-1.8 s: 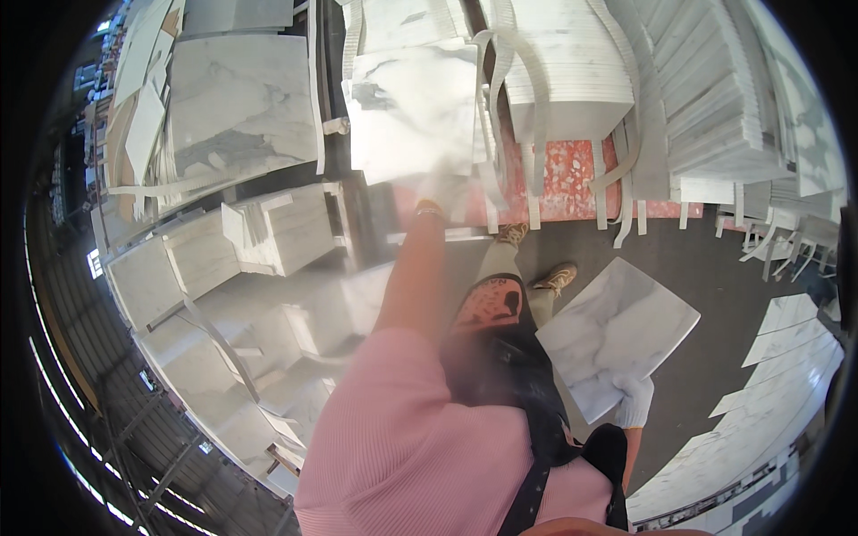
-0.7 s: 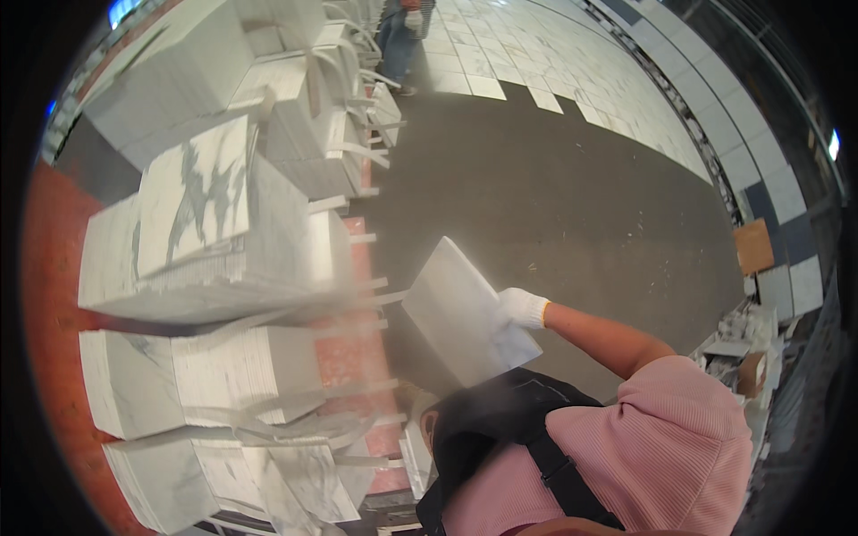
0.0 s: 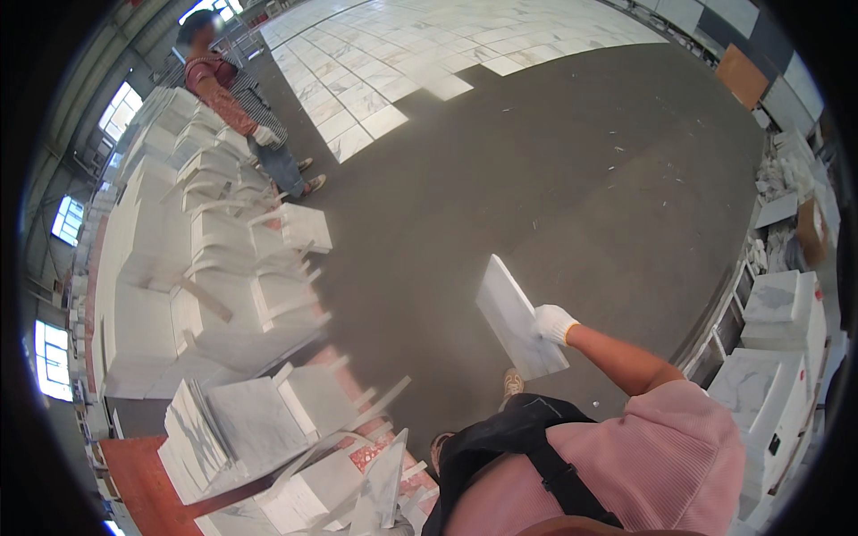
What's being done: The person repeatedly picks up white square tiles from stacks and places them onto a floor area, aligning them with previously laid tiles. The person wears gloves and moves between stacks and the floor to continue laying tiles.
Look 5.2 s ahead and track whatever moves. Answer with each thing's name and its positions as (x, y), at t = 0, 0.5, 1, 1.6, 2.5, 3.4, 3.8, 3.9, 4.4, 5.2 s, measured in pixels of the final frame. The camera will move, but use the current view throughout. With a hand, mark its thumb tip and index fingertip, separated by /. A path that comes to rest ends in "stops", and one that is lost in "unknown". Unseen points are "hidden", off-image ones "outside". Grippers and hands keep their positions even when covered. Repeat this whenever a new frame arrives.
white marble tile with thin gray veins: (517, 319) (581, 278) (587, 213) (532, 86) (496, 34) (471, 58) (468, 61) (468, 61) (469, 61) (476, 79)
white marble tile with a dark gray patch: (382, 485) (384, 347) (381, 173) (400, 83) (409, 71) (425, 75) (443, 79) (446, 82) (452, 85) (455, 84)
left hand: (377, 502)/(379, 495) (368, 363)/(370, 358) (374, 183)/(375, 183) (398, 89)/(396, 92) (407, 66)/(408, 72) (430, 70)/(430, 73) (445, 70)/(444, 78) (449, 72)/(447, 81) (456, 73)/(454, 82) (458, 71)/(456, 80)
right hand: (533, 336)/(535, 327) (603, 298)/(605, 294) (613, 250)/(612, 247) (560, 103)/(558, 105) (517, 39)/(517, 42) (486, 60)/(484, 62) (482, 63)/(481, 65) (481, 63)/(481, 66) (483, 62)/(482, 65) (490, 74)/(495, 78)

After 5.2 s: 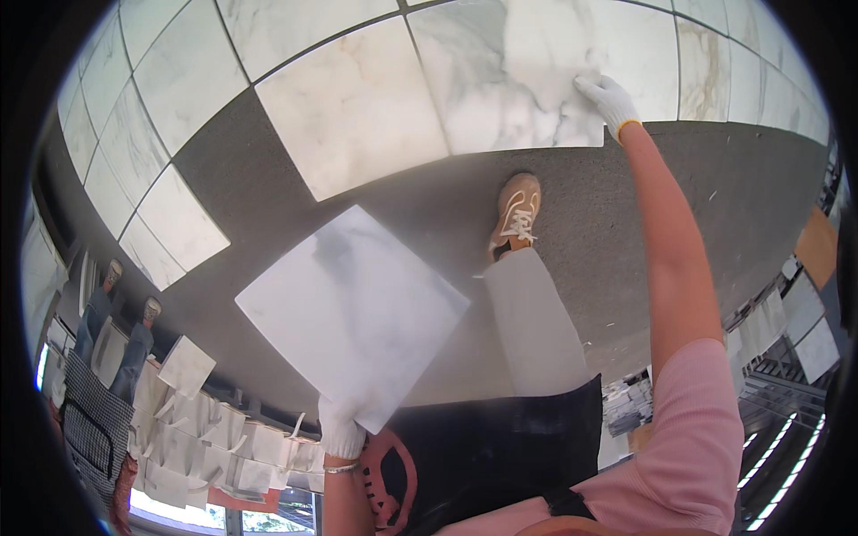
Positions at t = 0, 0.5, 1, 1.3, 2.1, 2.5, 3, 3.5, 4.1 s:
white marble tile with a dark gray patch: (353, 311) (359, 298) (344, 296) (316, 295) (240, 194) (246, 177) (249, 175) (250, 175) (237, 181)
left hand: (360, 394)/(351, 368) (362, 385)/(352, 358) (352, 386)/(346, 359) (333, 380)/(324, 350) (223, 230)/(230, 226) (227, 212)/(233, 211) (233, 234)/(235, 233) (246, 234)/(240, 227) (304, 303)/(304, 296)
right hand: (576, 82)/(581, 81) (565, 76)/(576, 81) (565, 110)/(570, 110) (411, 218)/(411, 216) (288, 136)/(301, 135) (294, 135)/(316, 135) (293, 135)/(321, 133) (289, 136)/(319, 130) (367, 225)/(377, 213)

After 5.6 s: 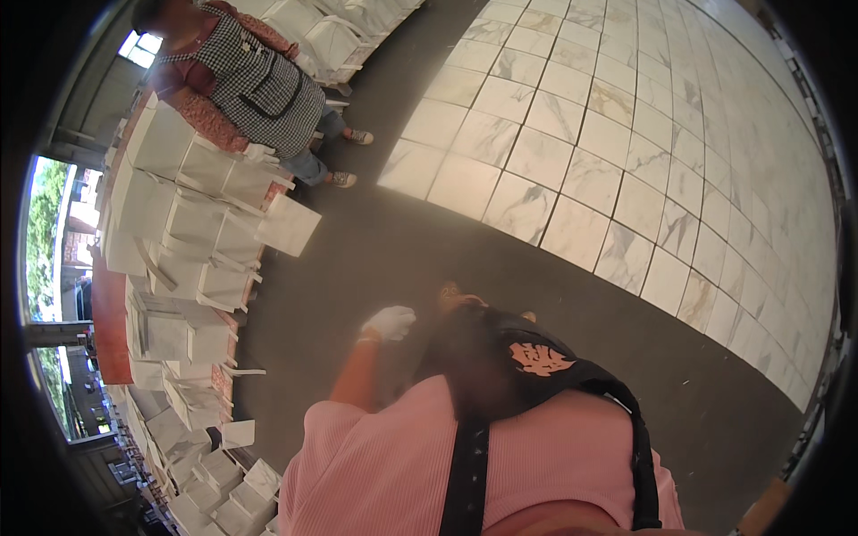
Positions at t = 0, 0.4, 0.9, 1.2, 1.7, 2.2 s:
left hand: (410, 320)/(409, 325) (368, 330)/(367, 326) (338, 323)/(342, 323) (355, 328)/(356, 330) (366, 337)/(366, 340) (362, 345)/(366, 347)
right hand: (609, 403)/(608, 409) (565, 331)/(564, 330) (334, 120)/(328, 44) (330, 104)/(317, 1) (421, 149)/(376, 71) (550, 287)/(546, 277)

